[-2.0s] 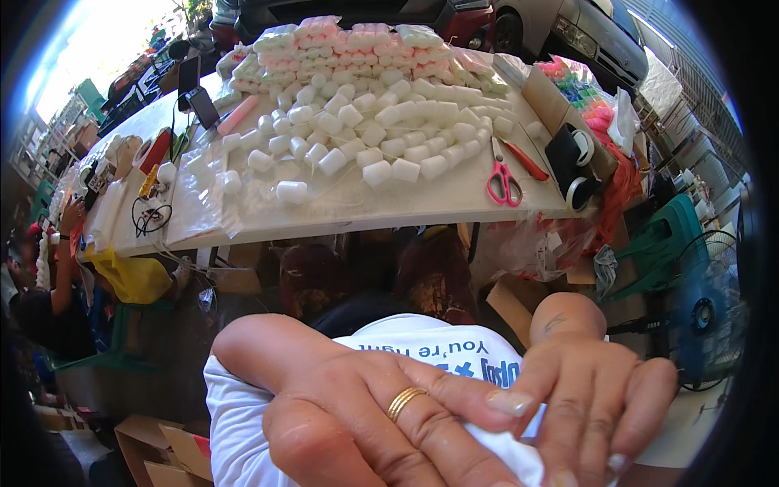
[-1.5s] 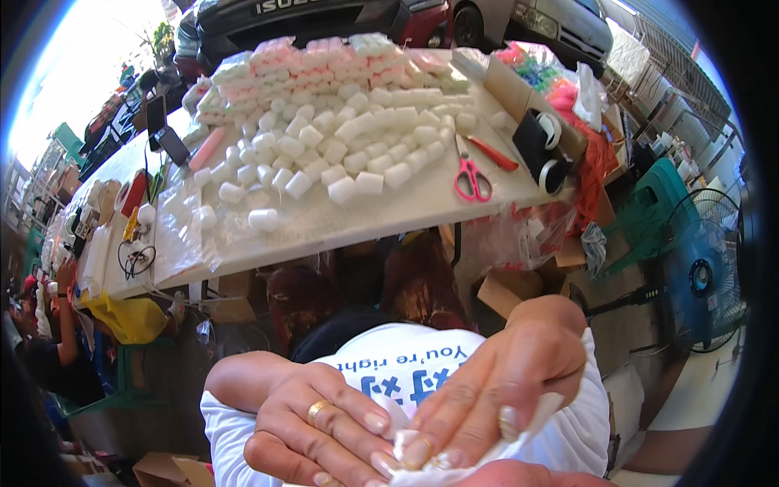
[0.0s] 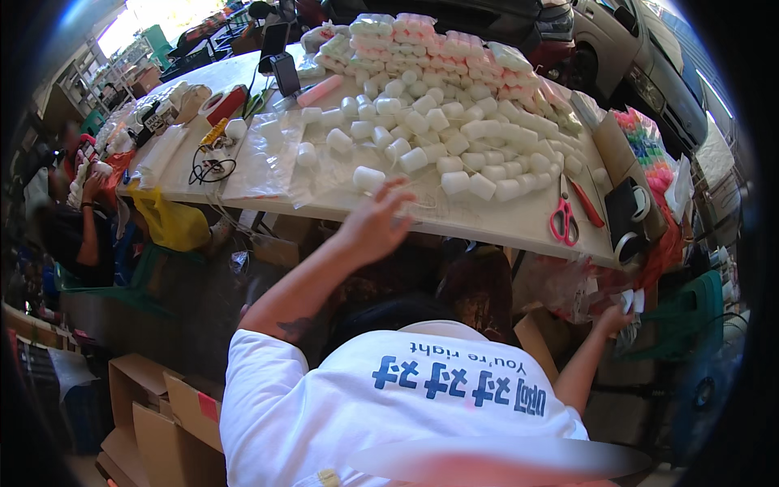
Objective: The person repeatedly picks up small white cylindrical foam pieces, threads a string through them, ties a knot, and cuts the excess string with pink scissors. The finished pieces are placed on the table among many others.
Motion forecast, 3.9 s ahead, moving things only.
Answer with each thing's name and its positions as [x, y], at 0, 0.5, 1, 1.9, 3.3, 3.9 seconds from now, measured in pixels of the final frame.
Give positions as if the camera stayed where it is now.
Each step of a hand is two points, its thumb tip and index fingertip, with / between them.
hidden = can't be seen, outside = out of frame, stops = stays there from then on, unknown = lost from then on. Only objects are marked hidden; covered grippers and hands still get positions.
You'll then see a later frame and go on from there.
pink-handled scissors: [564, 214] [564, 214] [562, 213] [563, 257] [577, 236] [583, 226]
white foam cylinder: [369, 179] [368, 163] [367, 147] [354, 165] hidden [315, 172]
string of white foam cylinders: [482, 186] [482, 186] [482, 186] [476, 189] [469, 199] [469, 199]
left hand: [407, 223]/[416, 199] [373, 184]/[381, 174] [378, 158]/[377, 129] [361, 147]/[374, 140] [378, 180]/[387, 151] [471, 208]/[471, 177]
right hand: [605, 294]/[611, 285] [593, 255]/[598, 248] [559, 223]/[569, 217] [553, 273]/[552, 252] [581, 251]/[585, 245] [599, 185]/[596, 178]

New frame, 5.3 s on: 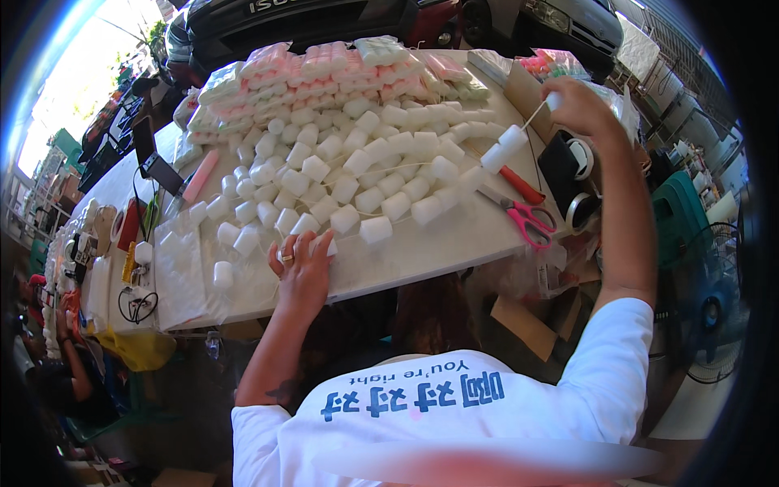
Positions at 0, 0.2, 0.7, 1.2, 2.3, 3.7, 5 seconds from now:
pink-handled scissors: [521, 215] [521, 215] [521, 215] [521, 215] [505, 210] [511, 221] [511, 221]
white foam cylinder: [555, 101] [569, 96] [618, 8] [418, 244] [332, 289] [310, 319] [314, 303]
white foam cylinder: [512, 139] [511, 161] [384, 147] [290, 185] [302, 228] stops
string of white foam cylinders: [426, 209] [449, 210] [366, 173] [263, 169] [286, 219] [290, 227] [286, 229]
left hand: [324, 262]/[326, 236] [319, 255]/[314, 228] [381, 184]/[349, 141] [237, 166]/[250, 143] [311, 275]/[318, 252] [292, 305]/[306, 290] [334, 309]/[299, 274]
right hand: [557, 110]/[545, 95] [560, 118]/[547, 91] [594, 57]/outside [403, 265]/[402, 238] [504, 216]/[507, 194] [311, 283]/[314, 289] [325, 275]/[325, 277]

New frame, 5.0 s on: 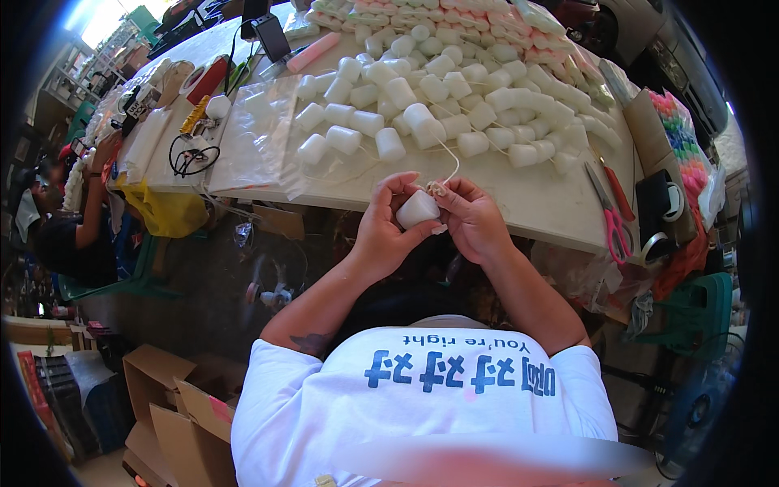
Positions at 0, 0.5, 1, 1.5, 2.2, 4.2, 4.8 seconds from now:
white foam cylinder: [417, 211] [418, 208] [425, 201] [444, 198] [457, 188] [483, 266] [632, 157]
string of white foam cylinders: [396, 131] [394, 132] [393, 132] [394, 132] [395, 133] [399, 134] [423, 121]
left hand: [437, 225]/[413, 175] [437, 221]/[416, 172] [422, 173]/[420, 163] [434, 165]/[438, 161] [429, 155]/[465, 159] [482, 238]/[481, 226] [422, 157]/[433, 141]
right hand: [443, 186]/[440, 189] [441, 184]/[439, 186] [453, 168]/[438, 169] [462, 168]/[454, 170] [465, 155]/[448, 155] [466, 277]/[470, 235] [621, 156]/[635, 147]

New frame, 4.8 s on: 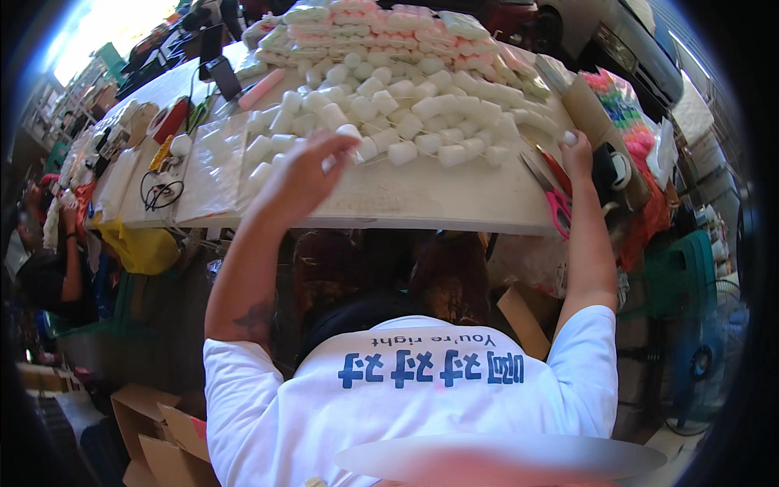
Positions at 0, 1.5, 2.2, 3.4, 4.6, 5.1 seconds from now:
string of white foam cylinders: [347, 138] [329, 149] stops
left hand: [350, 169]/[359, 154] [399, 183]/[406, 166] [404, 177]/[403, 173] [383, 173]/[381, 177] [388, 174]/[385, 174] [382, 181]/[379, 178]
right hand: [561, 141]/[574, 129] [411, 185]/[406, 178] [417, 179]/[414, 174] [396, 183]/[386, 184] [400, 189]/[398, 178] [402, 188]/[405, 184]

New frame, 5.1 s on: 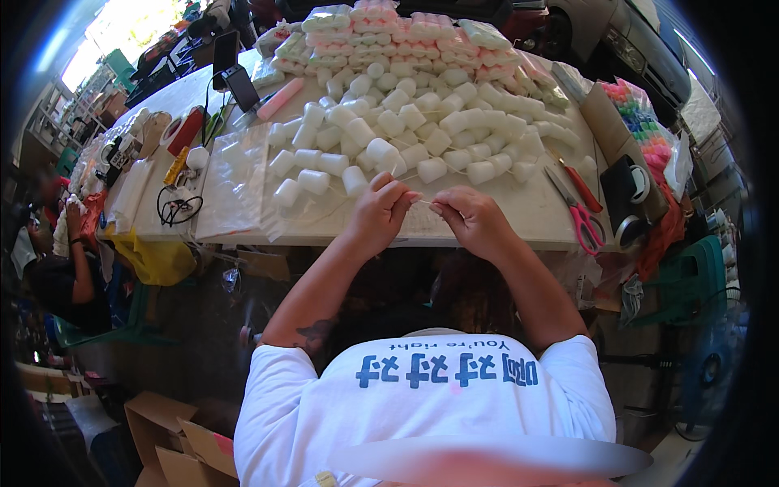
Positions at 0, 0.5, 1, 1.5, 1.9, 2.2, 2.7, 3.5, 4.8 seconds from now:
pink-handled scissors: [579, 215] [579, 215] [579, 215] [577, 213] [578, 223] [583, 231] [609, 217] [484, 177] [581, 210]
white foam cylinder: [391, 162] [393, 147] [426, 166] [422, 184] [412, 188] [413, 188] [416, 185] [411, 178] [383, 81]
string of white foam cylinders: [359, 166] [357, 138] [345, 146] stops
left hand: [414, 200]/[411, 197] [388, 161]/[400, 133] [439, 184]/[430, 142] [438, 201]/[425, 165] [444, 202]/[417, 174] [444, 199]/[414, 174] [428, 191]/[415, 171] [426, 183]/[411, 167] [383, 93]/[377, 69]
right hand: [435, 209]/[438, 204] [461, 188]/[457, 167] [412, 178]/[407, 157] [587, 225]/[587, 208] [587, 245]/[589, 227] [587, 254]/[588, 228] [524, 201]/[544, 157] [447, 191]/[463, 148] [583, 225]/[594, 210]

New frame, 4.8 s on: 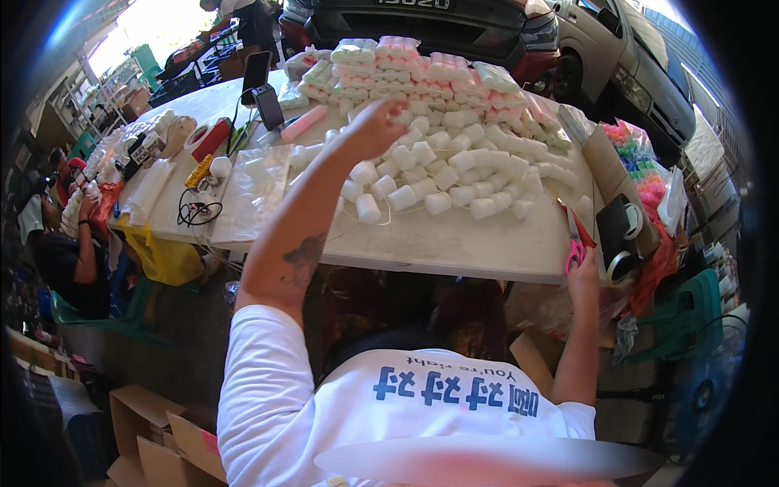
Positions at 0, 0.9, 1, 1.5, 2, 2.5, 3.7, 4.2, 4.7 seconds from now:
string of white foam cylinders: [364, 180] [366, 139] [373, 139] [417, 219] [408, 221] [431, 218] stops
left hand: [399, 129]/[396, 106] [362, 160]/[359, 128] [362, 148]/[355, 118] [378, 174]/[388, 165] [451, 230]/[464, 197] [497, 259]/[504, 240] [511, 267]/[512, 262] [509, 248]/[515, 241] [500, 242]/[498, 240]
right hand: [576, 260]/[588, 247] [504, 69]/[494, 61] [585, 96]/[579, 82] [589, 235]/[589, 225] [552, 247]/[550, 241] [537, 275]/[538, 267] [535, 273]/[536, 268] [515, 265]/[510, 261] [508, 254]/[505, 252]

